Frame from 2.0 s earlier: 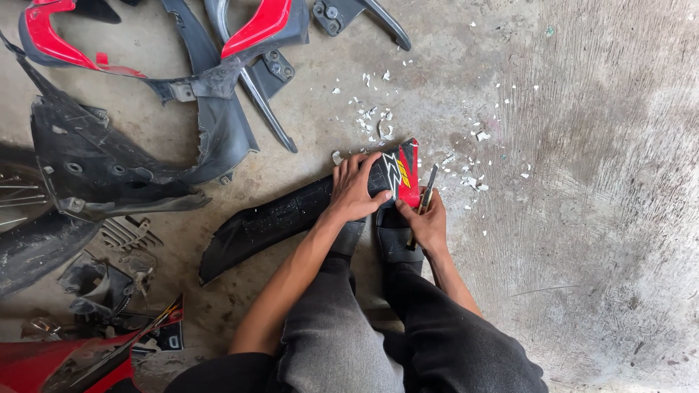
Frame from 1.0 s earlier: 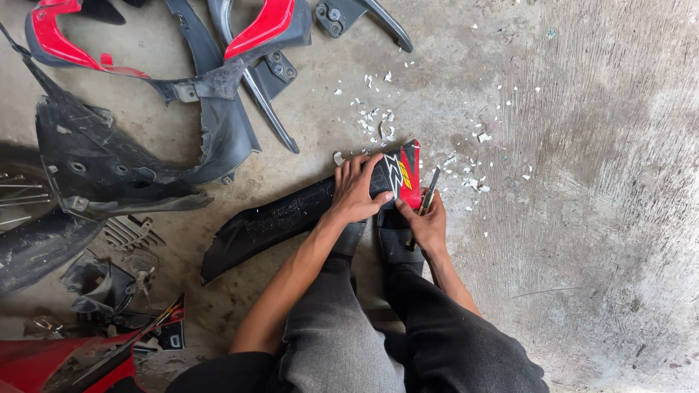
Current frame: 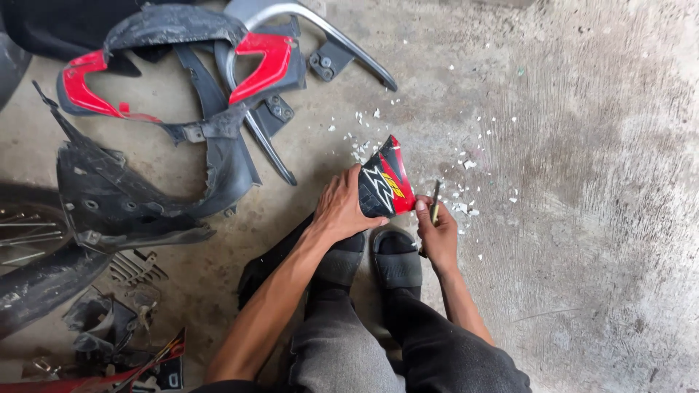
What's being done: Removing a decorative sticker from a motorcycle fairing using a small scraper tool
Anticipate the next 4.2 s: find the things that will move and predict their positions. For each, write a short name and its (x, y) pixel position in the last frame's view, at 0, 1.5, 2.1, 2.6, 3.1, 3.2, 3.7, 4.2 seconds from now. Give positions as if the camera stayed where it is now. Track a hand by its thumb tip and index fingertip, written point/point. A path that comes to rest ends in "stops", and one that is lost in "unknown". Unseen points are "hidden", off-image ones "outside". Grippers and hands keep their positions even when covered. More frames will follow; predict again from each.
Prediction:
long black fairing panel with red 125 R sticker: (333, 218) (400, 209) (402, 208) (400, 209) (406, 212) (407, 210) (413, 208) (413, 215)
yellow utility knife: (433, 216) (435, 229) (437, 236) (458, 224) (470, 167) (471, 167) (482, 156) (455, 208)
left hand: (382, 222)/(360, 167) (445, 178)/(379, 134) (437, 190)/(404, 138) (429, 187)/(384, 139) (438, 192)/(388, 136) (438, 200)/(389, 135) (436, 186)/(404, 95) (442, 223)/(413, 91)
right hand: (421, 204)/(418, 202) (418, 218)/(417, 217) (423, 224)/(420, 224) (445, 208)/(438, 204) (438, 158)/(449, 129) (440, 156)/(452, 127) (496, 163)/(470, 139) (434, 205)/(441, 194)

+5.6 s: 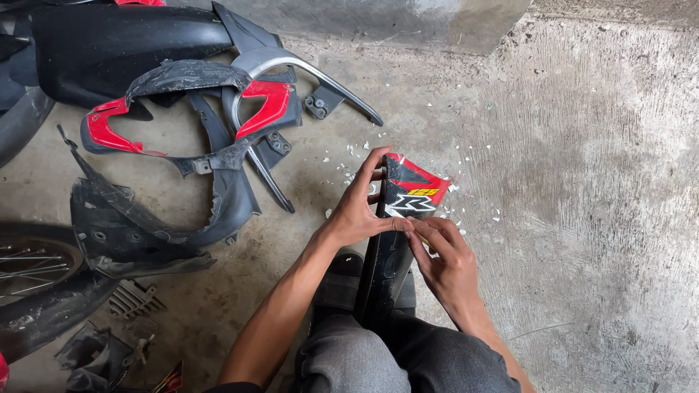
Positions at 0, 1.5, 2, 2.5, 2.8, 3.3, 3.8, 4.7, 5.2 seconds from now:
yellow utility knife: (424, 233) (423, 232) (422, 234) (420, 234) (419, 234) (416, 236) (413, 236) (414, 233) (413, 218)
left hand: (418, 228)/(389, 146) (416, 226)/(388, 147) (416, 228)/(386, 144) (413, 227)/(387, 146) (413, 223)/(386, 146) (413, 223)/(385, 147) (414, 224)/(383, 146) (412, 234)/(382, 144) (404, 217)/(384, 143)
right hand: (409, 231)/(405, 223) (409, 229)/(405, 220) (405, 228)/(400, 220) (406, 229)/(400, 220) (405, 230)/(400, 220) (403, 228)/(403, 227) (399, 230)/(404, 233) (410, 225)/(403, 220) (395, 212)/(398, 206)

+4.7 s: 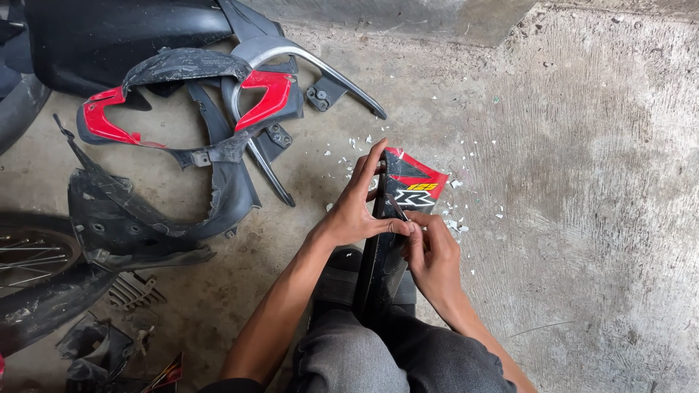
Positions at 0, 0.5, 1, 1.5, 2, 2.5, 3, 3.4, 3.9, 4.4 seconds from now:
yellow utility knife: (416, 230) (416, 215) (409, 203) (444, 195) (439, 214) (427, 228) (425, 229) (425, 230) stops
left hand: (414, 232)/(385, 139) (406, 214)/(387, 137) (405, 211)/(391, 138) (413, 223)/(391, 143) (411, 222)/(384, 140) (421, 234)/(395, 144) (420, 225)/(396, 144) stops
right hand: (413, 223)/(406, 217) (398, 208)/(401, 203) (403, 206)/(405, 200) (429, 191)/(424, 196) (432, 215)/(442, 201) (418, 226)/(418, 222) stops

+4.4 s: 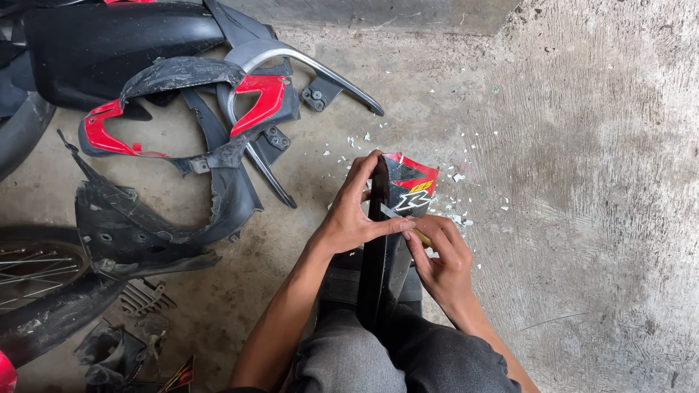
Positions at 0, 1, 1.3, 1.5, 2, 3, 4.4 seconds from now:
left hand: (410, 225)/(386, 148) (409, 226)/(385, 149) (411, 220)/(386, 151) (413, 220)/(387, 153) (415, 226)/(387, 150) (379, 167)/(388, 153) (400, 224)/(389, 148)
right hand: (407, 228)/(406, 223) (408, 230)/(405, 224) (408, 227)/(408, 222) (408, 226)/(409, 220) (426, 227)/(419, 218) (405, 228)/(403, 218) (412, 224)/(406, 219)

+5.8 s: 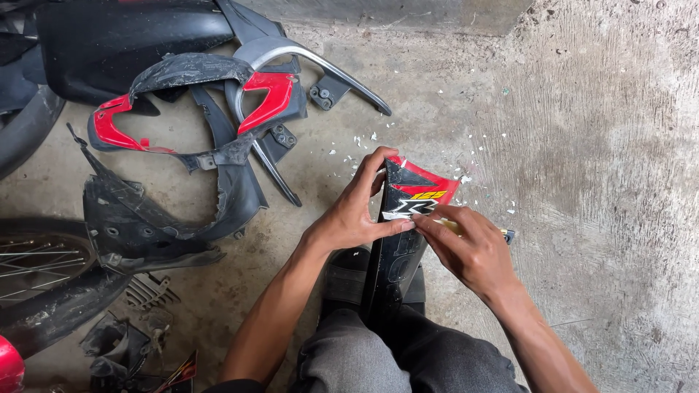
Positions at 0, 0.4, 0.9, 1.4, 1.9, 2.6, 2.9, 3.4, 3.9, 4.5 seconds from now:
yellow utility knife: (442, 224) (442, 224) (446, 218) (446, 226) (443, 227) (428, 233) stops

